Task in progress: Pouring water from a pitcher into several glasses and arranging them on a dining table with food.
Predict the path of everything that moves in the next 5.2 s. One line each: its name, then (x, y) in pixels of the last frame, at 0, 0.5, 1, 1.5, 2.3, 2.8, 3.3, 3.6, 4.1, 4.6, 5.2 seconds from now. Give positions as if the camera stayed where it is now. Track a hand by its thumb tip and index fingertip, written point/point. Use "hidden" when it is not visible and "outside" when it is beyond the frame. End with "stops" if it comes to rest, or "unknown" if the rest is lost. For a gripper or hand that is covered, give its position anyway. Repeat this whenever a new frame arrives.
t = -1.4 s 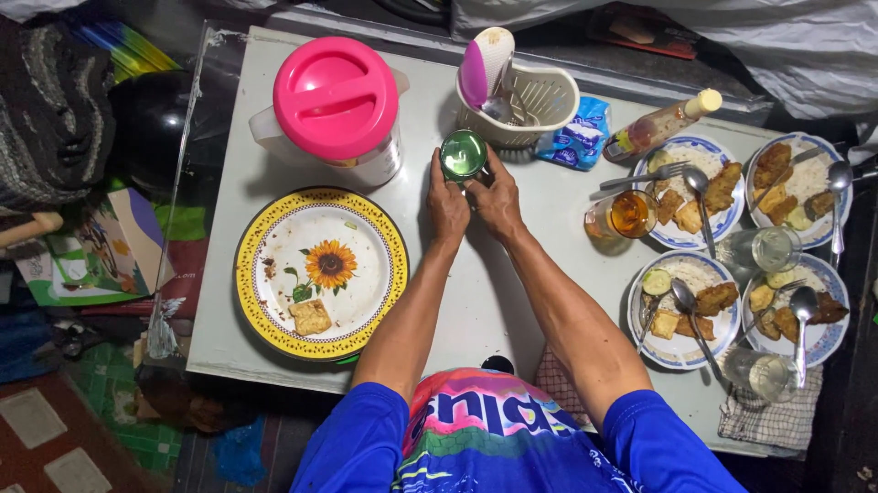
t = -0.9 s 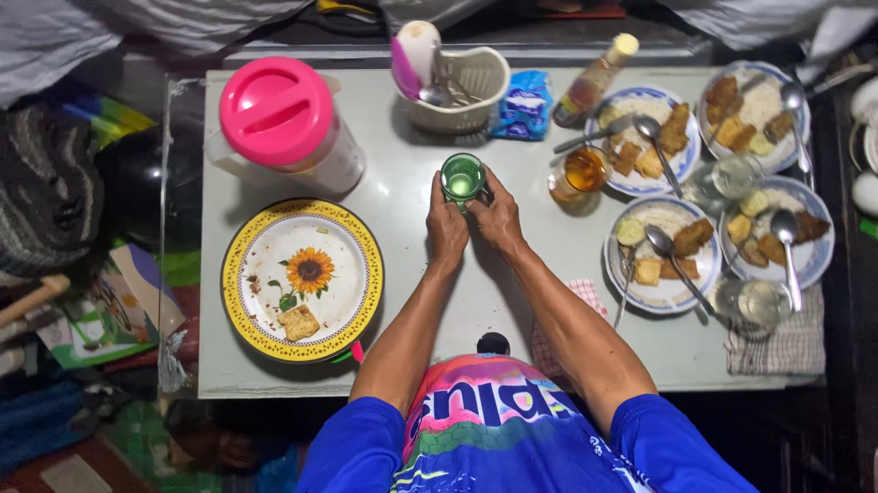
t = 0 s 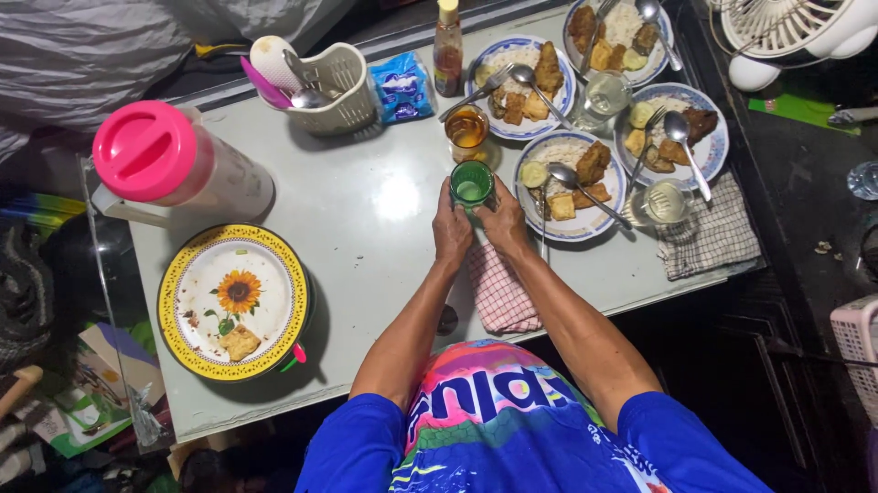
green drinking glass: (471, 185) (497, 174) (497, 169) (472, 155) stops
clear pitcher with pink lid: (178, 167) (178, 167) (178, 167) (178, 167) (178, 167) (202, 134) (181, 119) (185, 107) (211, 142) stops
left hand: (457, 206)/(447, 176) (479, 197)/(469, 169) (479, 194)/(463, 164) (449, 197)/(424, 177) (254, 192)/(236, 178) (199, 179)/(189, 173) (178, 157)/(166, 147) (188, 140)/(174, 135) (270, 149)/(264, 148) (365, 206)/(359, 194) (436, 232)/(425, 221)
right hand: (475, 209)/(486, 172) (497, 200)/(500, 168) (499, 194)/(504, 164) (467, 196)/(464, 186) (301, 180)/(300, 166) (231, 133)/(256, 116) (205, 118)/(215, 90) (220, 115)/(233, 80) (291, 134)/(304, 114) (376, 198)/(373, 182) (454, 224)/(447, 208)

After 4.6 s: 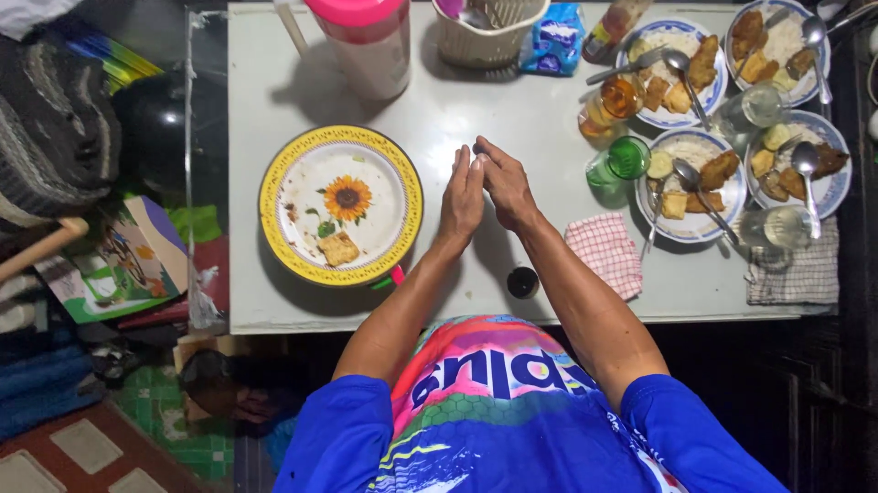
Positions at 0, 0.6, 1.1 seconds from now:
left hand: (475, 162)/(464, 147) (521, 215)/(509, 199) (538, 234)/(533, 216)
right hand: (483, 158)/(480, 140) (538, 213)/(534, 194) (556, 233)/(550, 216)

